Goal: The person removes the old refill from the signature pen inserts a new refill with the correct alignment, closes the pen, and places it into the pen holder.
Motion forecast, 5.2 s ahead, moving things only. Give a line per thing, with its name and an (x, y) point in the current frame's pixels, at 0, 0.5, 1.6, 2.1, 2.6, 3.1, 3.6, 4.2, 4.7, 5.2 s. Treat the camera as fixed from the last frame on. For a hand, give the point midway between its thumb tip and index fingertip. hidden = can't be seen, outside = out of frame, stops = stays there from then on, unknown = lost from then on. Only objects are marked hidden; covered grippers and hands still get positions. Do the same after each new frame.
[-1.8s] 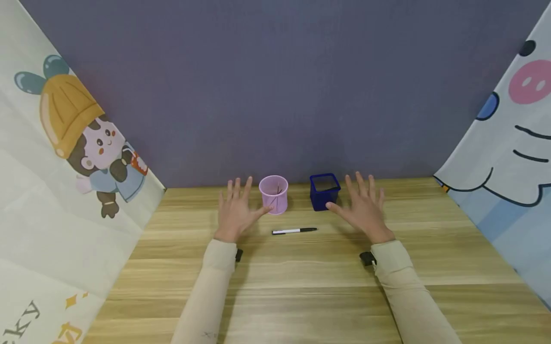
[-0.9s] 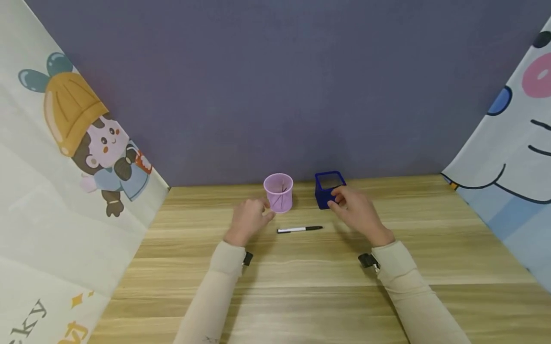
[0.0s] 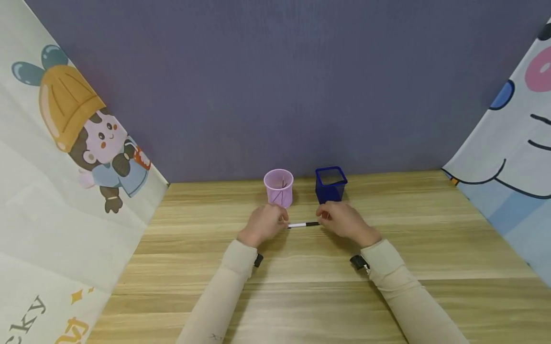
white and black pen: (300, 225) (300, 225) (300, 225) (301, 221) (300, 214) (299, 207) stops
left hand: (290, 223) (288, 228) (287, 227) (287, 222) (287, 217) (287, 211) stops

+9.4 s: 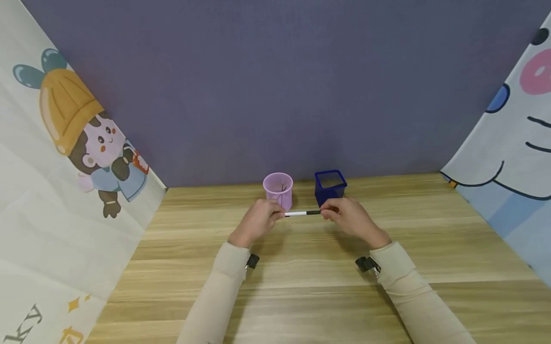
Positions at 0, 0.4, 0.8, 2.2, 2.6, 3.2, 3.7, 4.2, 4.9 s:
white and black pen: (300, 213) (301, 213) (302, 213) (308, 202) stops
left hand: (287, 216) (287, 217) (288, 217) (295, 206) stops
right hand: (324, 214) (324, 214) (324, 214) (329, 202) stops

